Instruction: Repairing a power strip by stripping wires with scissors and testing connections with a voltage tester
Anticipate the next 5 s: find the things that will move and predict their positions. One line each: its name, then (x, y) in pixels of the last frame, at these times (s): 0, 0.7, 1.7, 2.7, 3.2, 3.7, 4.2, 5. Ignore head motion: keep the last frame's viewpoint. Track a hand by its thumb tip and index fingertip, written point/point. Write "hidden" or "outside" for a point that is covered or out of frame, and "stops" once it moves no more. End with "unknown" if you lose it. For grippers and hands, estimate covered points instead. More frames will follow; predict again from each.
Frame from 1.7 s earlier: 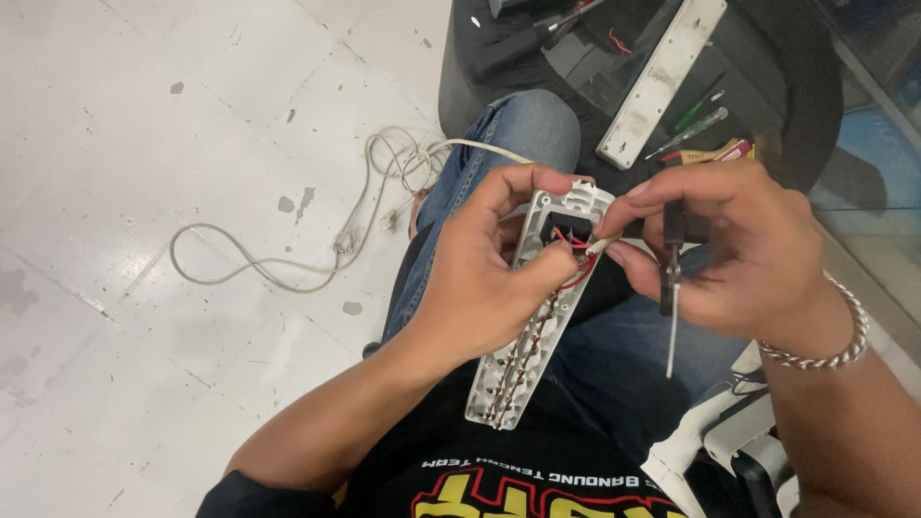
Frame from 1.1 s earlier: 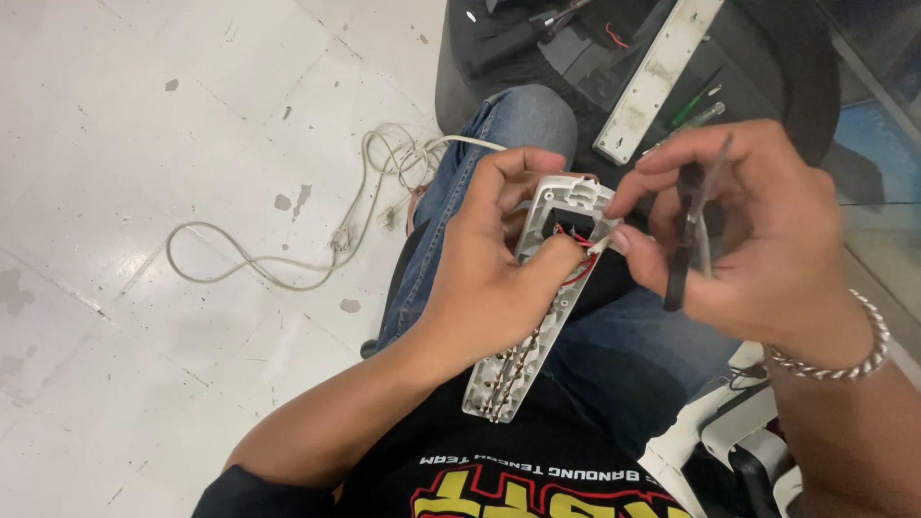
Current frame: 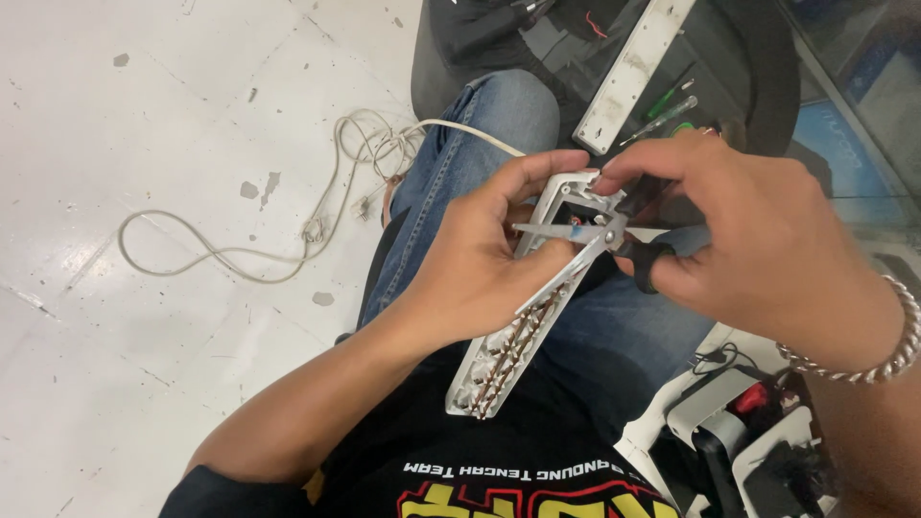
open white power strip with cord: (527, 295) (529, 300) (529, 292) (538, 297) (485, 291) (449, 326) (448, 332) (457, 348)
black and green scissors: (610, 235) (587, 235) (628, 207) (665, 213) (714, 203) (720, 201) (695, 198) (660, 188)
left hand: (577, 238)/(584, 163) (588, 235)/(586, 166) (565, 233)/(573, 155) (579, 242)/(561, 163) (535, 235)/(569, 142) (509, 264)/(533, 174) (506, 253)/(526, 177) (524, 289)/(540, 200)
right hand: (635, 252)/(616, 173) (639, 257)/(606, 186) (593, 236)/(629, 155) (584, 251)/(633, 164) (611, 232)/(646, 160) (598, 227)/(633, 167) (586, 225)/(606, 167) (588, 246)/(578, 187)

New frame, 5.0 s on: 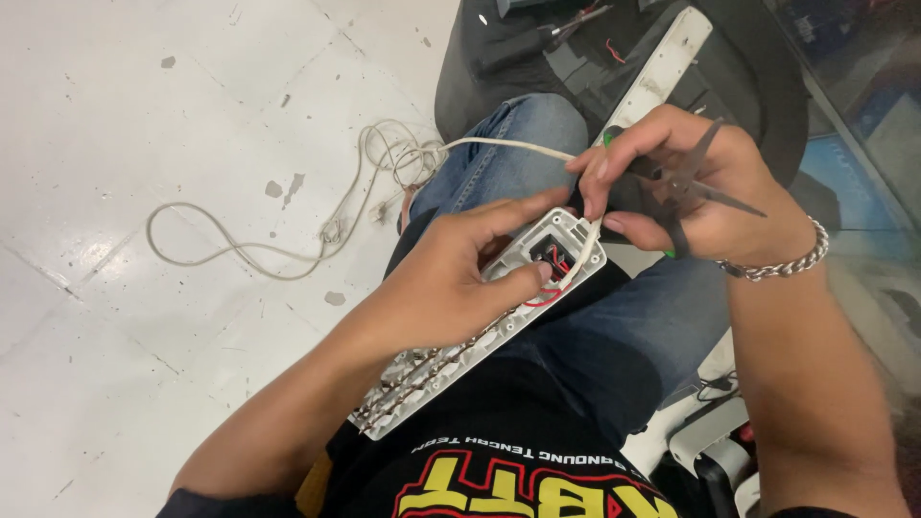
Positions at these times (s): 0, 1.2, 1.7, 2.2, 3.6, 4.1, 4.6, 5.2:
open white power strip with cord: (482, 322) (483, 318) (476, 308) (474, 302) (474, 323) (477, 324) (480, 319) (480, 306)
black and green scissors: (676, 181) (604, 201) (574, 173) (575, 244) (563, 254) (667, 224) (665, 172) (693, 173)
left hand: (548, 271)/(566, 193) (546, 262)/(552, 218) (542, 221)/(550, 198) (539, 207)/(548, 181) (544, 212)/(543, 200) (547, 215)/(548, 204) (561, 235)/(559, 208) (538, 214)/(548, 204)
right hand: (608, 233)/(602, 178) (569, 240)/(571, 190) (556, 193)/(564, 144) (592, 242)/(587, 208) (579, 259)/(578, 251) (572, 247)/(610, 207) (572, 197)/(606, 167) (594, 192)/(627, 157)

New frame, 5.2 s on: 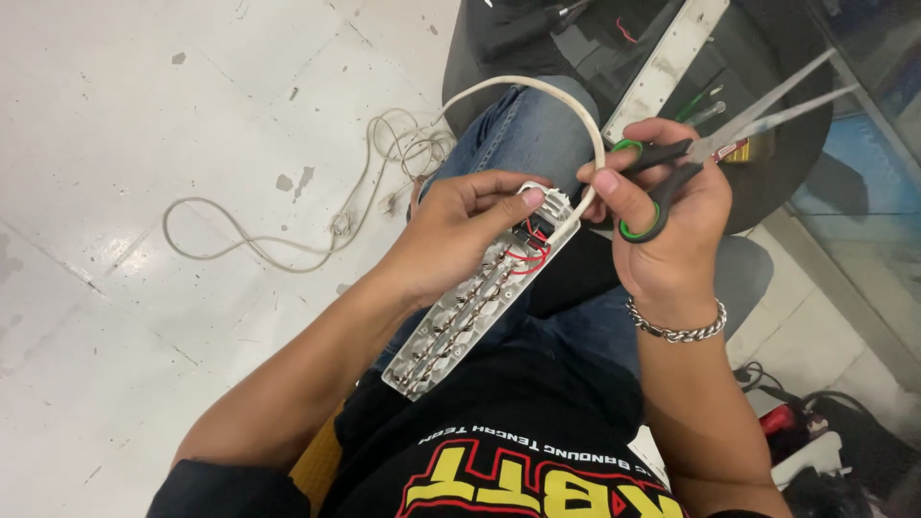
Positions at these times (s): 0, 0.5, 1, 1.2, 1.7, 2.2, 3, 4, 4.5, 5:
black and green scissors: (704, 150) (690, 174) (668, 158) (665, 173) (664, 168) (652, 151) (653, 216) (657, 219) (653, 217) (671, 201)
left hand: (541, 197)/(552, 186) (560, 249)/(560, 183) (554, 250)/(546, 193) (547, 244)/(545, 192) (537, 226)/(531, 189) (534, 213)/(535, 180) (547, 211)/(555, 168) (547, 217)/(555, 177) stops
right hand: (599, 173)/(634, 136) (566, 181)/(605, 141) (570, 206)/(585, 136) (561, 203)/(595, 147) (556, 201)/(602, 159) (551, 191)/(593, 148) (545, 250)/(605, 181) (550, 251)/(607, 186) (546, 246)/(598, 183) (570, 227)/(603, 170)

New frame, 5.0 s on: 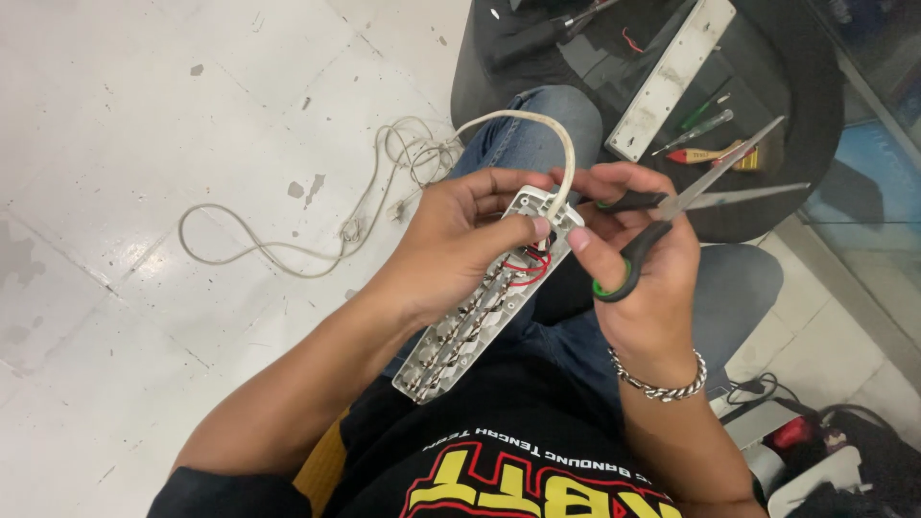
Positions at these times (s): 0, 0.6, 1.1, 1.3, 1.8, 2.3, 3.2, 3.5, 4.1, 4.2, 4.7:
open white power strip with cord: (489, 295) (502, 220) (538, 168) (538, 166) (542, 167) (522, 181) (531, 184) (541, 193) (534, 175) stops
black and green scissors: (671, 207) (736, 154) (811, 98) (805, 123) (778, 91) stops
clear voltage tester screwdriver: (698, 131) (698, 131) (698, 131) (698, 131) (698, 131) (698, 131) (698, 131) (698, 131) (744, 113) (755, 102) (623, 83)
left hand: (546, 226)/(554, 187) (494, 88)/(497, 63) (547, 47)/(553, 51) (534, 54)/(553, 45) (526, 71)/(550, 61) (506, 73)/(509, 70) (501, 76)/(504, 82) (524, 83)/(528, 71) (532, 63)/(532, 67) (536, 62)/(537, 66) (529, 69)/(535, 68)
right hand: (569, 232)/(602, 177) (692, 158)/(721, 162) (783, 108)/(830, 107) (772, 145)/(820, 139) (764, 94)/(759, 92) (623, 20)/outside (647, 64)/(654, 55) (737, 164)/(745, 160) (735, 113)/(757, 111) (742, 108)/(773, 91) (607, 100)/(700, 48)

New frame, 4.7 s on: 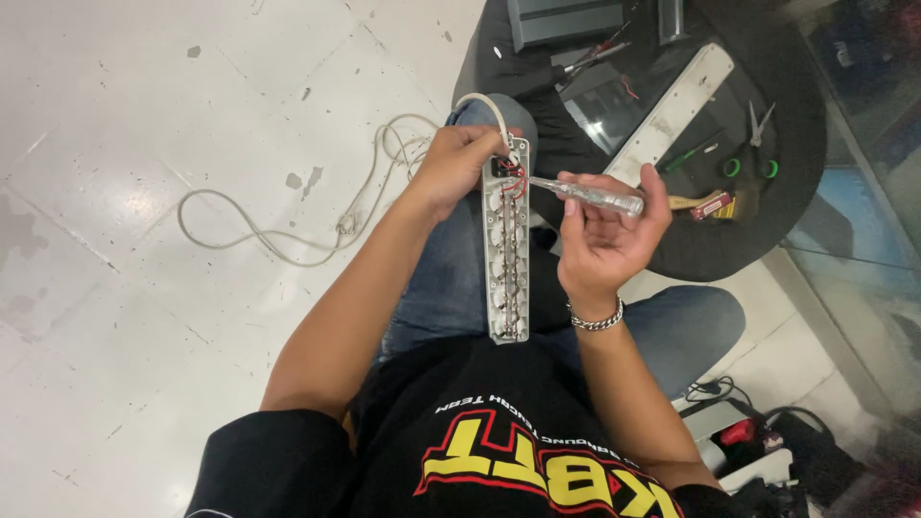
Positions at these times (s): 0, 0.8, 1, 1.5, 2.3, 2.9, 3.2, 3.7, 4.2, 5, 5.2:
right hand: (572, 198)/(653, 172) (564, 193)/(642, 168) (564, 193)/(644, 168) (568, 194)/(650, 172) (566, 193)/(652, 172) (566, 192)/(658, 176) (573, 191)/(662, 179) (571, 190)/(655, 175) (570, 190)/(651, 174) (569, 189)/(655, 172) (589, 190)/(683, 181)

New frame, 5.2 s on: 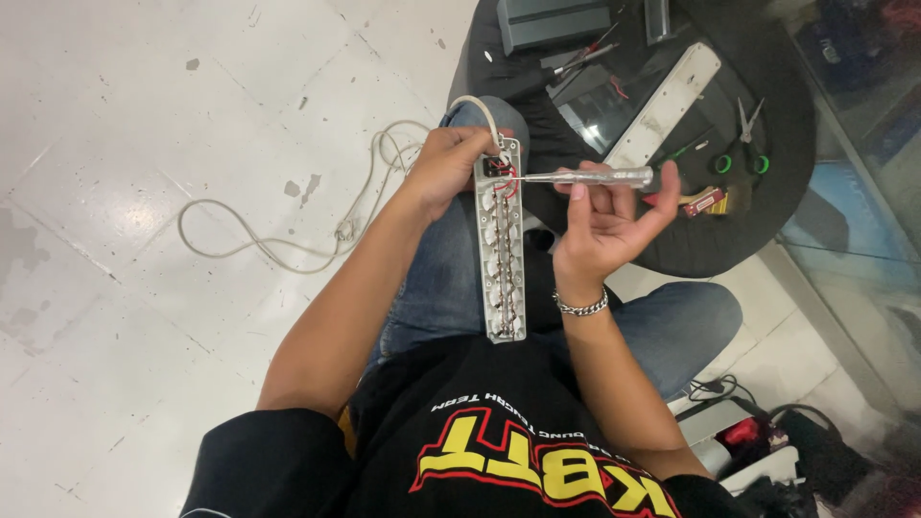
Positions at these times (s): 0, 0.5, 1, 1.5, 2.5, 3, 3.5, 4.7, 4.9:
clear voltage tester screwdriver: (589, 177) (609, 182) (575, 167) (568, 166) (567, 159) (567, 160) (569, 161) (566, 193) (568, 194)
right hand: (581, 186)/(672, 174) (599, 189)/(696, 182) (568, 179)/(645, 163) (564, 176)/(638, 162) (559, 169)/(635, 154) (560, 170)/(635, 155) (563, 171)/(638, 156) (562, 201)/(636, 189) (561, 202)/(634, 190)

